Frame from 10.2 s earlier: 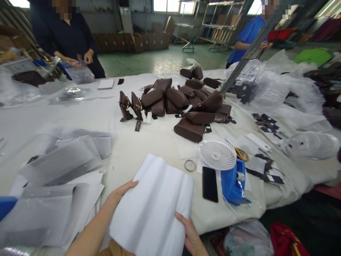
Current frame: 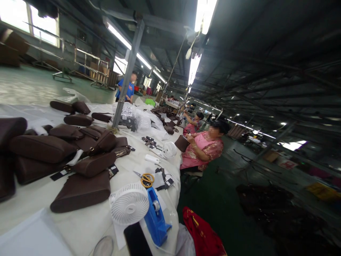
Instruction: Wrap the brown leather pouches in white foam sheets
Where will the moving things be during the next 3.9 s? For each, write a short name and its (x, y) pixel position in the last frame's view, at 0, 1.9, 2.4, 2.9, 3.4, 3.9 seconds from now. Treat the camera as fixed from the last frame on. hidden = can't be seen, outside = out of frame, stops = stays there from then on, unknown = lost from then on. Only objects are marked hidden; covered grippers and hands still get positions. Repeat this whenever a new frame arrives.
stack of white foam sheets: (32, 240) hidden hidden hidden outside outside

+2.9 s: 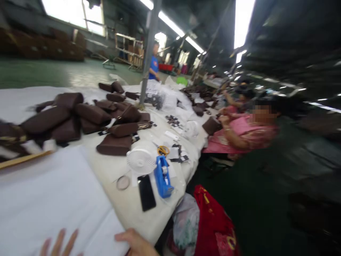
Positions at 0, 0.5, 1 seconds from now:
stack of white foam sheets: hidden (53, 238) (65, 229)

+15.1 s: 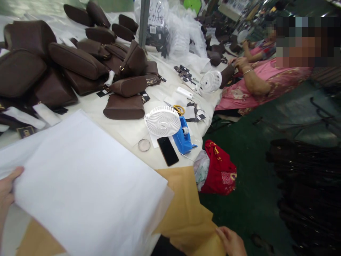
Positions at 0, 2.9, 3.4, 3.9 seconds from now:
brown kraft paper wrapper: (186, 210) hidden (245, 231) (293, 216)

